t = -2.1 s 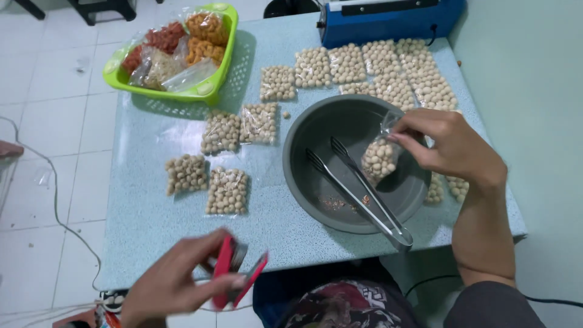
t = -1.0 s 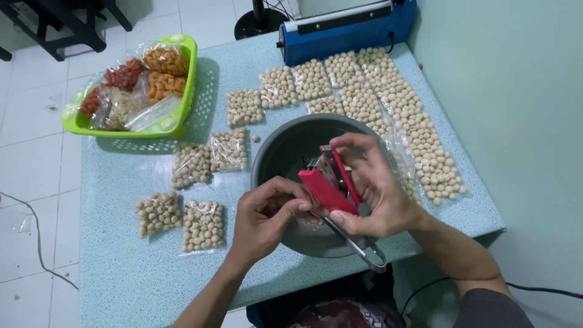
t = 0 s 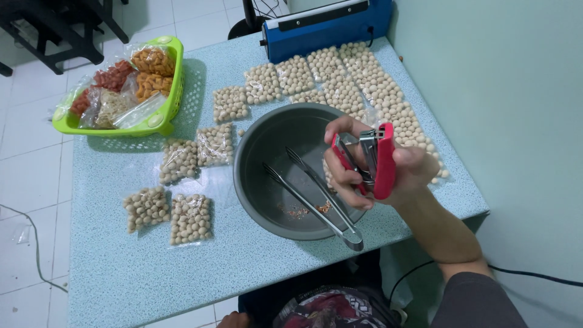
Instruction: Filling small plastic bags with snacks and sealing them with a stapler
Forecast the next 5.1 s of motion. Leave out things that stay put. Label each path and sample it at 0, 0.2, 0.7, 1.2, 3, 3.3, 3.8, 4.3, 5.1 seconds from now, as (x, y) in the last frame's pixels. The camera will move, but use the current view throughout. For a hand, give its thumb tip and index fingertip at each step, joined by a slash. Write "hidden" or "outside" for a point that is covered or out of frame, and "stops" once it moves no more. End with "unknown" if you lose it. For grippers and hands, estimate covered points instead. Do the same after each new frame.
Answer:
red stapler: (369, 160) (373, 154) (426, 98) (416, 97) (352, 151) (367, 142) (391, 118) (351, 151) (303, 118)
grey plastic basin: (303, 171) (303, 171) (303, 171) (315, 164) (55, 199) (83, 186) (101, 181) stops
small clear bag of round snacks: (332, 173) (332, 173) (332, 173) (344, 165) (292, 209) (303, 196) (305, 163) (283, 186) (263, 183)
left hand: (243, 321)/(245, 321) (257, 327)/outside (348, 152)/(349, 116) (271, 137)/(266, 114) (7, 208)/(11, 206) (29, 213)/(17, 199) (53, 209)/(62, 223) (298, 169)/(296, 162) (297, 178)/(300, 162)
right hand: (395, 159)/(335, 147) (380, 175)/(339, 144) (395, 115)/(413, 89) (394, 115)/(411, 98) (329, 167)/(331, 159) (350, 156)/(351, 149) (352, 132)/(360, 125) (355, 167)/(339, 146) (290, 137)/(284, 120)

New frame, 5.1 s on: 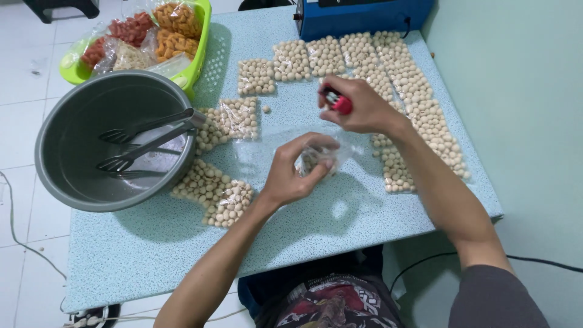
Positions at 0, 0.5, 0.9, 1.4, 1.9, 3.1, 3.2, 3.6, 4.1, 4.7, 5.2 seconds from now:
red stapler: (338, 101) (310, 71) (352, 137) (346, 99) (308, 80) (371, 143) (367, 153) (389, 140) (355, 150) (365, 130) (361, 141)
small clear bag of round snacks: (318, 160) (321, 163) (320, 163) (321, 161) (321, 160) (320, 164) (319, 163) (316, 166) (315, 166) (308, 159) (305, 160)
left hand: (331, 161)/(336, 145) (328, 154)/(330, 152) (337, 157)/(331, 141) (325, 148)/(327, 145) (325, 151)/(329, 153) (324, 149)/(323, 132) (320, 144)/(323, 135) (322, 148)/(320, 143) (327, 152)/(322, 139) (308, 133)/(316, 127) (316, 140)/(309, 115)
right hand: (321, 120)/(318, 100) (299, 95)/(291, 82) (338, 140)/(330, 132) (339, 117)/(331, 95) (319, 101)/(296, 80) (385, 156)/(360, 135) (384, 161)/(361, 143) (372, 149)/(366, 131) (327, 146)/(324, 137) (346, 149)/(357, 115) (312, 151)/(310, 130)

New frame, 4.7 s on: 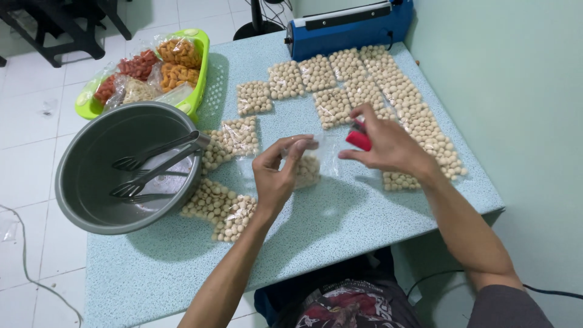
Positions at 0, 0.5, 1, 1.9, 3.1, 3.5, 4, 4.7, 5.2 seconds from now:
red stapler: (359, 137) (355, 147) (350, 160) stops
small clear bag of round snacks: (307, 169) (305, 169) (303, 170) (307, 171) (306, 167) (325, 164) (319, 172) (313, 171) (309, 169)
left hand: (305, 144)/(312, 138) (313, 150)/(304, 128) (311, 153)/(310, 148) (318, 153)/(309, 134) (297, 146)/(300, 129) (324, 171)/(320, 151) (328, 167)/(322, 152) (312, 156)/(309, 148) (300, 148)/(300, 139)
right hand: (343, 157)/(350, 124) (311, 160)/(307, 141) (317, 152)/(316, 133) (314, 141)/(316, 140) (327, 162)/(315, 145) (349, 133)/(341, 107) (318, 153)/(319, 142) (318, 153)/(319, 150) (324, 148)/(323, 146)

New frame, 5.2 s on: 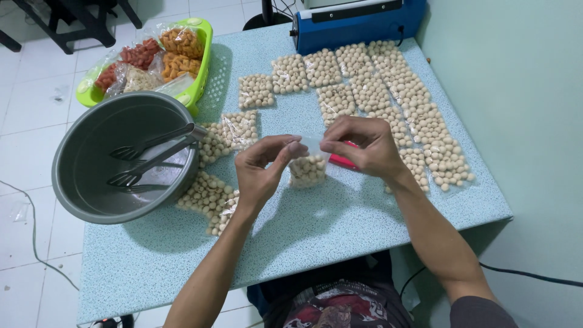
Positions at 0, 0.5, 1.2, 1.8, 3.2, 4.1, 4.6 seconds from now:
left hand: (298, 147)/(299, 137) (294, 150)/(300, 144) (289, 151)/(295, 149) (289, 152)/(297, 153) (280, 153)/(290, 143) (287, 161)/(287, 133) (297, 150)/(298, 147)
right hand: (323, 148)/(322, 145) (334, 144)/(335, 146) (318, 151)/(314, 148) (308, 150)/(305, 149) (321, 145)/(313, 142) (311, 148)/(309, 148) (308, 153)/(306, 148)

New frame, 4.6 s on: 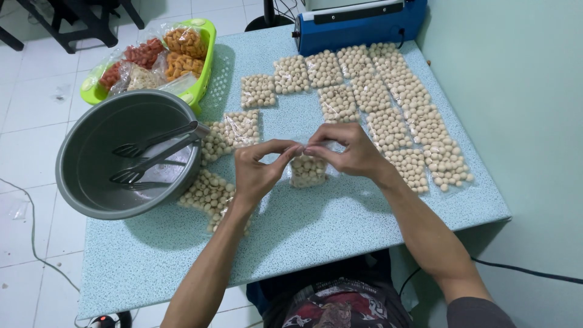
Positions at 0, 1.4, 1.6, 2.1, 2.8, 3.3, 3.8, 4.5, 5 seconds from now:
small clear bag of round snacks: (308, 169) (310, 175) (310, 179) (312, 174) (311, 176) (314, 175) (314, 176) (318, 176) (310, 173)
left hand: (299, 149)/(301, 146) (316, 160)/(313, 157) (312, 157)/(314, 161) (296, 147)/(307, 131) (298, 155)/(302, 146) (303, 156)/(305, 144) (300, 157)/(305, 155) (312, 159)/(311, 145) (300, 155)/(304, 150)
right hand: (310, 151)/(309, 147) (317, 150)/(312, 146) (315, 151)/(311, 148) (321, 149)/(317, 145) (322, 152)/(319, 145) (324, 151)/(321, 147) (332, 149)/(320, 139) (318, 157)/(316, 156) (346, 140)/(344, 139)

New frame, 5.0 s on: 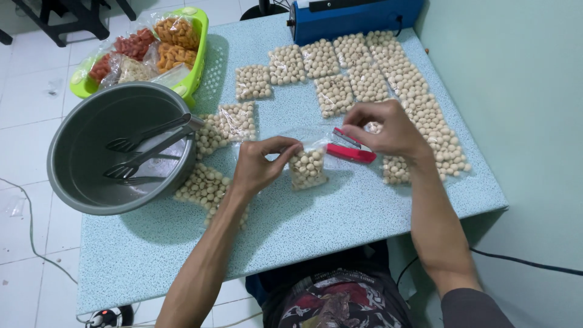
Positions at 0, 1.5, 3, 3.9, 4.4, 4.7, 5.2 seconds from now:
red stapler: (351, 149) (358, 133) (319, 126) (384, 104) (355, 163) stops
small clear bag of round snacks: (307, 167) (311, 166) (320, 173) (326, 165) (320, 160) (314, 137) (286, 106)
left hand: (297, 148)/(301, 144) (304, 149)/(306, 145) (316, 163)/(316, 162) (320, 159)/(314, 152) (306, 147)/(305, 146) (268, 129)/(264, 119) (270, 153)/(267, 133)
right hand: (343, 133)/(341, 132) (349, 109)/(352, 99) (306, 96)/(314, 136) (370, 87)/(372, 88) (337, 130)/(328, 114) (299, 146)/(314, 133) (293, 108)/(299, 104)

